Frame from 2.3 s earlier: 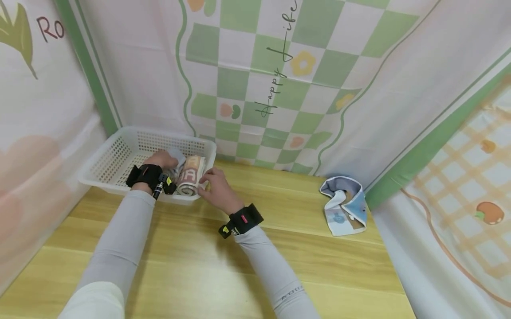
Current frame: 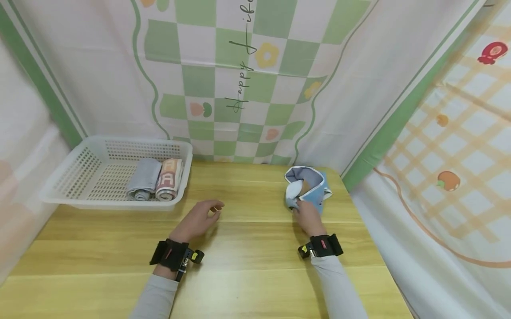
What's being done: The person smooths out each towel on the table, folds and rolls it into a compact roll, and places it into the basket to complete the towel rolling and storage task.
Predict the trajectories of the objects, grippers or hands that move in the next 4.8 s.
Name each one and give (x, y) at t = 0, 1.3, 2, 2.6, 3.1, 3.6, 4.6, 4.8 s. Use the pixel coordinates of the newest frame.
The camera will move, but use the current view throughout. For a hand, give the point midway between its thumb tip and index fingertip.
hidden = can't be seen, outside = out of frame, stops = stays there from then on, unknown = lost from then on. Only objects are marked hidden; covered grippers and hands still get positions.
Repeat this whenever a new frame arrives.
blue patterned towel: (307, 189) (250, 211) (253, 192) (258, 196) (252, 227) (247, 226) (255, 226) (255, 223)
left hand: (230, 210) (246, 216) (229, 187) (238, 209) (234, 230) (202, 244) (221, 203) (217, 201)
right hand: (303, 211) (265, 207) (309, 168) (324, 191) (308, 238) (299, 223) (304, 218) (301, 215)

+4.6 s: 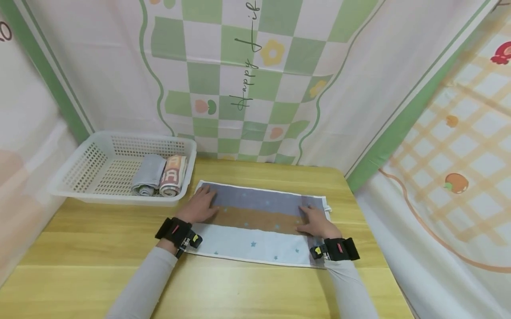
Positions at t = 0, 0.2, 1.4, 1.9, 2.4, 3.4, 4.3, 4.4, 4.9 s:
blue patterned towel: (257, 223) (258, 221) (257, 224) (259, 233) (258, 232) (257, 208) (259, 216) stops
left hand: (224, 201) (220, 199) (220, 190) (221, 204) (227, 193) (214, 184) (199, 221) (202, 225) (212, 214)
right hand: (306, 218) (304, 214) (308, 198) (315, 207) (324, 205) (330, 197) (329, 241) (326, 245) (317, 226)

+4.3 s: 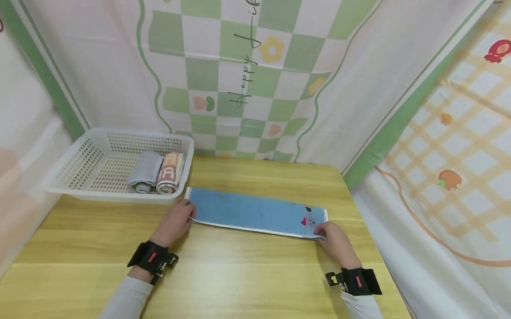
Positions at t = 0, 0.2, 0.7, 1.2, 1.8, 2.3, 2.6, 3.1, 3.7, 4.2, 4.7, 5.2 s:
blue patterned towel: (257, 214) (257, 213) (256, 213) (257, 213) (259, 214) (268, 220) (270, 221) (259, 220) (240, 222) (250, 218) (236, 218) (235, 220)
left hand: (197, 219) (200, 222) (210, 212) (212, 215) (212, 220) (219, 225) (227, 222) (241, 209) (244, 212) (231, 221) (215, 214) (206, 213)
right hand: (326, 238) (323, 241) (315, 223) (319, 218) (334, 218) (344, 213) (343, 200) (300, 188) (244, 200) (229, 218) (260, 211) (260, 217)

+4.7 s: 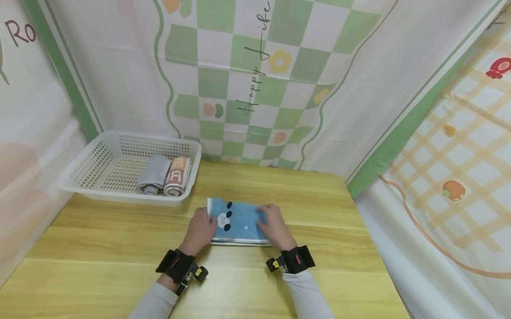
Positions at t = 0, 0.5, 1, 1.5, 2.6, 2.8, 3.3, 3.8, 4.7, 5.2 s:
blue patterned towel: (240, 222) (239, 224) (240, 223) (239, 219) (246, 214) (247, 214) (248, 212) (247, 209) stops
left hand: (220, 217) (211, 216) (228, 225) (236, 218) (249, 221) (249, 219) (247, 232) (246, 242) (243, 230) (244, 233)
right hand: (264, 216) (263, 222) (263, 224) (266, 232) (259, 243) (260, 240) (257, 250) (256, 240) (261, 236) (257, 230)

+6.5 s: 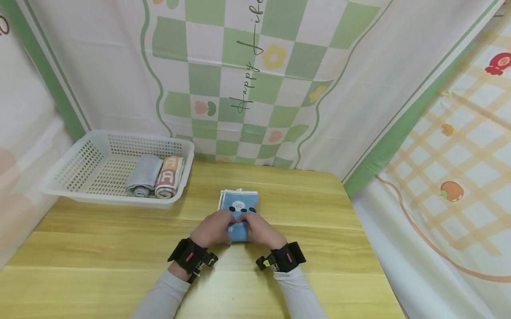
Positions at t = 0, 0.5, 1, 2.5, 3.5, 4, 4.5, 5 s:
blue patterned towel: (238, 214) (238, 214) (241, 219) (239, 227) (239, 228) (241, 228) (235, 203) (201, 169)
left hand: (237, 236) (241, 230) (247, 226) (248, 221) (246, 234) (245, 237) (243, 212) (206, 175)
right hand: (249, 225) (251, 229) (253, 220) (252, 220) (250, 231) (248, 234) (239, 209) (211, 167)

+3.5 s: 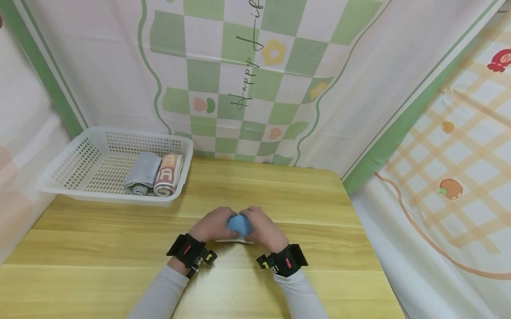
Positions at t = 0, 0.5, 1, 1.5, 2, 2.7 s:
blue patterned towel: (239, 226) (240, 226) (234, 201) (201, 166) (145, 147) hidden
left hand: (246, 232) (244, 235) (242, 210) (205, 173) (149, 161) unknown
right hand: (250, 229) (248, 232) (239, 207) (211, 165) (184, 167) unknown

